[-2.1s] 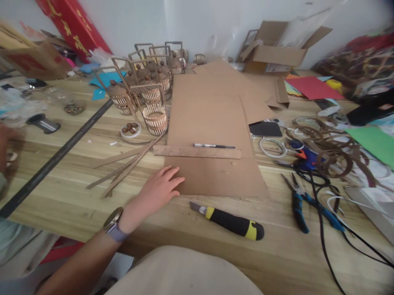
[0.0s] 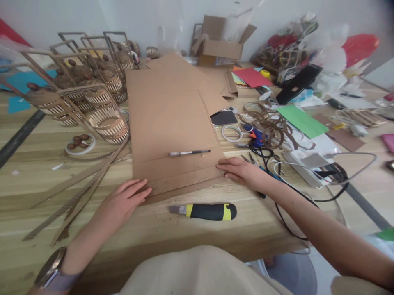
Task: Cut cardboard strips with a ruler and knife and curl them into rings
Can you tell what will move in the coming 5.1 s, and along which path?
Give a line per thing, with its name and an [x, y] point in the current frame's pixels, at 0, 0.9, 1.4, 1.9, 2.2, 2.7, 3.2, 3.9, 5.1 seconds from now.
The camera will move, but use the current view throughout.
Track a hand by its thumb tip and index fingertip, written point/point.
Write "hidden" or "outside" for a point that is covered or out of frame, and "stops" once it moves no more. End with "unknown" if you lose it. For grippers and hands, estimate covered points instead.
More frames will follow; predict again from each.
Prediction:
left hand: [141, 197]/[152, 190] [133, 202]/[145, 194] [131, 200]/[147, 194] [132, 200]/[148, 193] [132, 199]/[147, 193] [130, 199]/[148, 193] [130, 199]/[148, 192] [175, 185]/[187, 185] [185, 184]/[196, 185]
right hand: [226, 173]/[214, 168] [233, 176]/[220, 172] [234, 175]/[222, 172] [234, 175]/[221, 172] [234, 175]/[221, 172] [235, 174]/[221, 172] [233, 175]/[222, 172] [232, 174]/[221, 172] [234, 174]/[218, 168]

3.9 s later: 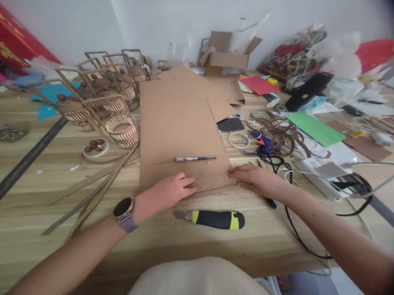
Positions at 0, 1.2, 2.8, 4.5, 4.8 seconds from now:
black and clear pen: [196, 159] [196, 159] [243, 186] [247, 184] [246, 182]
left hand: [181, 190]/[193, 191] [191, 189]/[202, 191] [184, 196]/[196, 190] [145, 200]/[153, 196] [141, 200]/[150, 196]
right hand: [239, 181]/[228, 179] [242, 181]/[225, 175] [233, 183]/[228, 183] [245, 181]/[236, 184] [245, 180]/[234, 181]

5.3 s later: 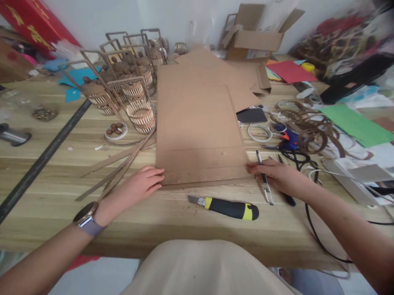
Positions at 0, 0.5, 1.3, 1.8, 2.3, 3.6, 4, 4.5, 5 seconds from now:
black and clear pen: [264, 177] [263, 176] [261, 177] [261, 177] hidden [258, 178] [277, 190] [244, 187] [275, 183]
left hand: [161, 183]/[165, 180] [160, 183]/[165, 182] [151, 180]/[170, 180] [182, 172]/[196, 179] [194, 170]/[221, 177] [198, 170]/[229, 177] [195, 171]/[232, 176] [205, 175]/[234, 176] [202, 173]/[238, 176]

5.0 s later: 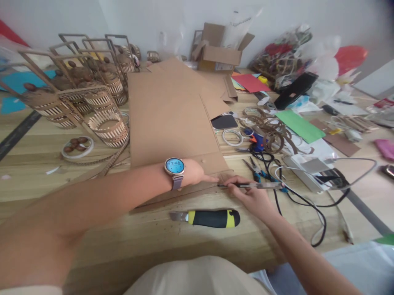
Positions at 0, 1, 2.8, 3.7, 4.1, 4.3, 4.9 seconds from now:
black and clear pen: [249, 185] [266, 178] [252, 186] [243, 195] [245, 192] [245, 189] [186, 204]
left hand: [183, 184]/[218, 182] [178, 181]/[218, 182] [182, 181]/[217, 183] [191, 179]/[215, 183] [170, 189]/[170, 186] [162, 194]/[172, 191] [161, 194]/[171, 194]
right hand: [229, 183]/[225, 186] [244, 178]/[241, 182] [233, 183]/[233, 187] [228, 183]/[222, 181] [229, 181]/[224, 179] [227, 180]/[224, 176] [165, 209]/[162, 211]

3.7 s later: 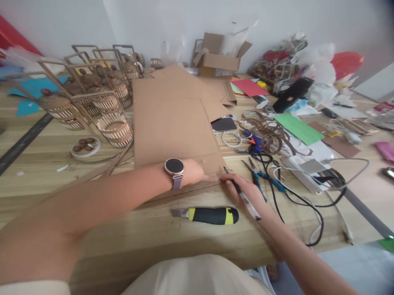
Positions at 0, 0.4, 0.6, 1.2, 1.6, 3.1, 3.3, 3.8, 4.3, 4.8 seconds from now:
black and clear pen: [241, 193] [243, 191] [243, 188] [186, 200] [178, 201] [178, 211] [166, 210] [164, 212] [208, 191] [192, 194]
left hand: [192, 178]/[215, 182] [171, 187]/[171, 185] [164, 192]/[173, 190] [162, 192]/[172, 192] [162, 192]/[174, 192] [144, 198]/[162, 195] [145, 197]/[161, 200] [143, 198]/[158, 203] [144, 198]/[162, 195] [138, 198]/[151, 191]
right hand: [227, 182]/[221, 180] [228, 180]/[223, 178] [226, 179]/[223, 176] [167, 205]/[163, 207] [160, 204]/[156, 206] [157, 210]/[149, 211] [149, 211]/[140, 210] [148, 210]/[139, 211] [200, 190]/[194, 185] [184, 191]/[179, 191]

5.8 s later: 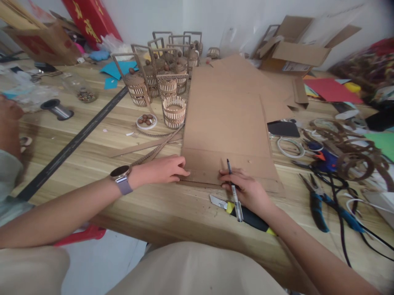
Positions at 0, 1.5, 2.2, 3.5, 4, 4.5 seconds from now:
long brown cardboard strip: [226, 179] [226, 179] [227, 179] [225, 155] [221, 155] [224, 157]
black and clear pen: [234, 190] [202, 191] [212, 197] [252, 158] [281, 169] [263, 168]
left hand: [178, 178]/[189, 176] [180, 174]/[183, 183] [180, 175]/[190, 182] [199, 160]/[197, 161] [201, 180]/[199, 180] [202, 157]/[206, 154]
right hand: [224, 183]/[220, 184] [187, 186]/[184, 185] [192, 186]/[190, 187] [256, 155]/[254, 149] [271, 160]/[264, 159] [255, 166]/[257, 164]

